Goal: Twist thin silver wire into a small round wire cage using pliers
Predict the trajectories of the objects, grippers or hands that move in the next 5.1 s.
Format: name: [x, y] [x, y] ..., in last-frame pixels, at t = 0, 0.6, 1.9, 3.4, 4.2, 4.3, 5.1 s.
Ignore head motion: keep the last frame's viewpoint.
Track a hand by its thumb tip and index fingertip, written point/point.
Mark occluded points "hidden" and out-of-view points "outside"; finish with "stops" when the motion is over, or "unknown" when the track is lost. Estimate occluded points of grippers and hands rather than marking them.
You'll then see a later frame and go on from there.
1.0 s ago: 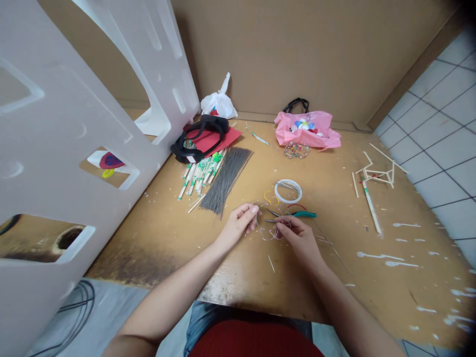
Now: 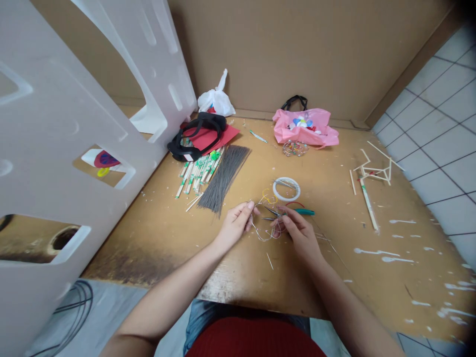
thin silver wire frame: [267, 222] [267, 221] [269, 211] [265, 206] [267, 206] stops
left hand: [254, 203]/[259, 215] [254, 202]/[259, 215] [260, 208]/[260, 213] [268, 217]/[264, 219] stops
right hand: [285, 217]/[277, 207] [282, 219]/[275, 209] [276, 222]/[273, 212] [276, 221]/[280, 221] [280, 217]/[278, 218] [281, 217]/[279, 217] [285, 219]/[280, 221]

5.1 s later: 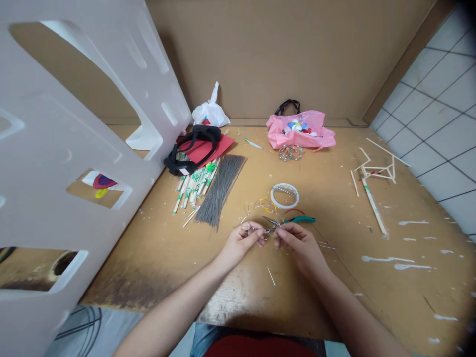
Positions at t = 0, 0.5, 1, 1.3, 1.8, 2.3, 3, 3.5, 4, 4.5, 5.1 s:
thin silver wire frame: [263, 219] [256, 212] [240, 205] [231, 202] [230, 203] [228, 202] [234, 205] stops
green-handled needle-nose pliers: [286, 224] [285, 230] [286, 228] [299, 235] [279, 237] [278, 238] [275, 243] [280, 243] [275, 246] [275, 245] [282, 243]
left hand: [265, 231]/[264, 233] [257, 223]/[258, 225] [242, 217]/[245, 218] [234, 214]/[238, 215] [233, 215]/[237, 215] [232, 215]/[237, 215] [235, 216]/[239, 215] [241, 218]/[241, 217] stops
right hand: [281, 231]/[277, 233] [289, 230]/[286, 217] [298, 245]/[287, 221] [300, 254]/[288, 236] [276, 256]/[272, 238] [274, 255]/[273, 234] [269, 258]/[266, 245] [276, 261]/[274, 243] [270, 262]/[269, 245] [270, 262]/[268, 246] [275, 258]/[275, 241]

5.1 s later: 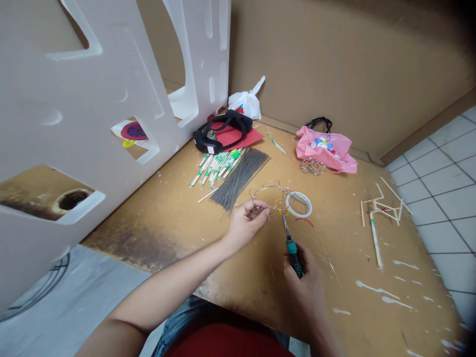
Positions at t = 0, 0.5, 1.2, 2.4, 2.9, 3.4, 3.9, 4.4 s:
green-handled needle-nose pliers: [292, 247] [289, 249] [284, 248] stops
right hand: [287, 259]/[287, 244] [285, 263]/[285, 246] [281, 263]/[282, 245] [278, 262]/[282, 243] [279, 261]/[284, 243] [278, 260]/[284, 241] [275, 260]/[284, 241] [274, 257]/[283, 240]

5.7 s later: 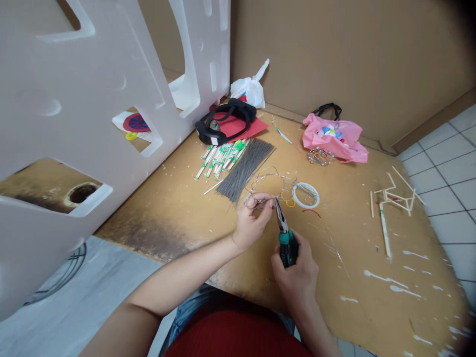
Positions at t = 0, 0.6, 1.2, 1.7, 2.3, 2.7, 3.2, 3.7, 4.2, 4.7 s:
thin silver wire frame: [268, 190] [268, 194] [267, 191] [266, 189] [266, 189] [266, 190] [265, 189] [266, 186] [259, 177] [264, 180]
green-handled needle-nose pliers: [286, 237] [285, 235] [286, 234] [284, 234] [281, 234] [279, 236] [278, 235] [280, 235] [290, 236] [292, 230]
left hand: [271, 204]/[272, 200] [271, 203]/[272, 200] [271, 201]/[271, 199] [271, 200]/[270, 197] [269, 200]/[268, 199] [270, 200]/[268, 199] [272, 199]/[268, 198] [271, 199]/[269, 199] [264, 186]/[262, 186] [268, 187]/[268, 189]
right hand: [280, 248]/[289, 231] [280, 246]/[288, 230] [281, 244]/[288, 229] [278, 244]/[287, 228] [275, 245]/[284, 229] [271, 245]/[279, 231] [270, 244]/[278, 229] [274, 245]/[281, 231] [286, 245]/[294, 229] [289, 238]/[294, 222]

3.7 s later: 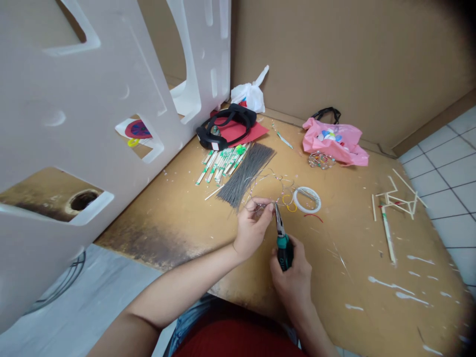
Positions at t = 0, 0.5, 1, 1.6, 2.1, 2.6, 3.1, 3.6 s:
thin silver wire frame: [268, 192] [261, 183] [265, 186] [281, 198] [293, 215] [299, 216] [300, 214] [301, 223]
green-handled needle-nose pliers: [283, 241] [292, 241] [294, 235] [293, 239] stops
left hand: [273, 205]/[271, 205] [266, 192]/[263, 192] [270, 193]/[270, 195] [286, 210]/[282, 211] [288, 212]/[288, 216] [286, 211]/[289, 212] [284, 211]/[286, 215] [288, 218]/[290, 224]
right hand: [277, 252]/[283, 237] [289, 251]/[296, 235] [291, 243]/[296, 227] [307, 224]/[300, 214] [307, 228]/[300, 225] [314, 223]/[305, 222] [318, 219]/[310, 224] [324, 219]/[311, 217]

